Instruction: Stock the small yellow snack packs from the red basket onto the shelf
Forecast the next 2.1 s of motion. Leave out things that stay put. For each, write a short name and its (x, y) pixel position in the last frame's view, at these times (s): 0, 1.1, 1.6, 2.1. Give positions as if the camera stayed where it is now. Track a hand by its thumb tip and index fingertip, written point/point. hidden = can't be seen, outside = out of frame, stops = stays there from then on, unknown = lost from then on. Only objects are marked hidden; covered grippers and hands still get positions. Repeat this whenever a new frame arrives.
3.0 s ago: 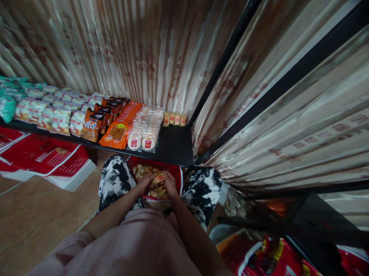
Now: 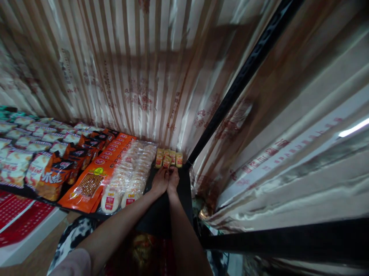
left hand: (167, 173)/(169, 171) (165, 175)/(168, 175) (163, 192)/(165, 192) (157, 216)/(162, 210)
right hand: (168, 172)/(170, 169) (167, 174)/(169, 168) (165, 192)/(163, 185) (161, 211)/(156, 202)

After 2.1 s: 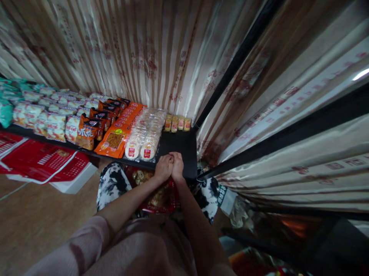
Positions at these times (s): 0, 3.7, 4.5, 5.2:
small yellow snack pack: hidden (156, 187) (162, 183) (174, 164)
left hand: (170, 162)/(174, 159) (148, 183)/(152, 179) (159, 178)/(164, 178) (166, 164)/(172, 159)

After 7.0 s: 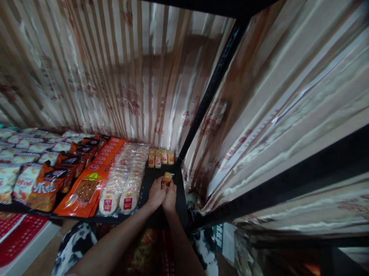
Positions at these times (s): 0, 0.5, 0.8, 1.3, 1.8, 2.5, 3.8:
small yellow snack pack: (167, 179) (168, 170) (167, 167) (167, 162) (165, 159) (165, 160) (164, 163)
left hand: (164, 184)/(165, 177) (166, 177)/(166, 171) (165, 174)/(166, 169) unknown
right hand: (166, 186)/(170, 178) (167, 178)/(171, 170) (165, 175)/(171, 167) (164, 172)/(165, 164) (166, 170)/(170, 161) (165, 171)/(167, 163) (162, 200)/(160, 191)

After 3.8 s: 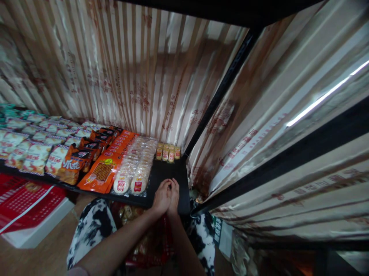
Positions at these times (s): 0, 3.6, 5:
small yellow snack pack: hidden (140, 235) (157, 232)
left hand: (168, 193)/(174, 184) (138, 215)/(144, 218) (147, 219)/(153, 214)
right hand: (167, 189)/(166, 181) (142, 229)/(145, 229) (161, 235)/(158, 232)

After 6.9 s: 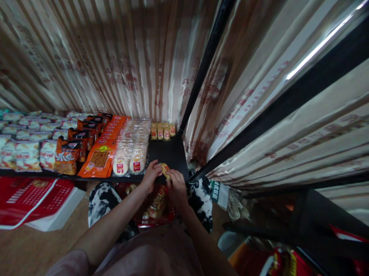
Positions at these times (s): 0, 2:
small yellow snack pack: (165, 172) (167, 160)
right hand: (170, 179)/(165, 173) (172, 156)/(173, 155)

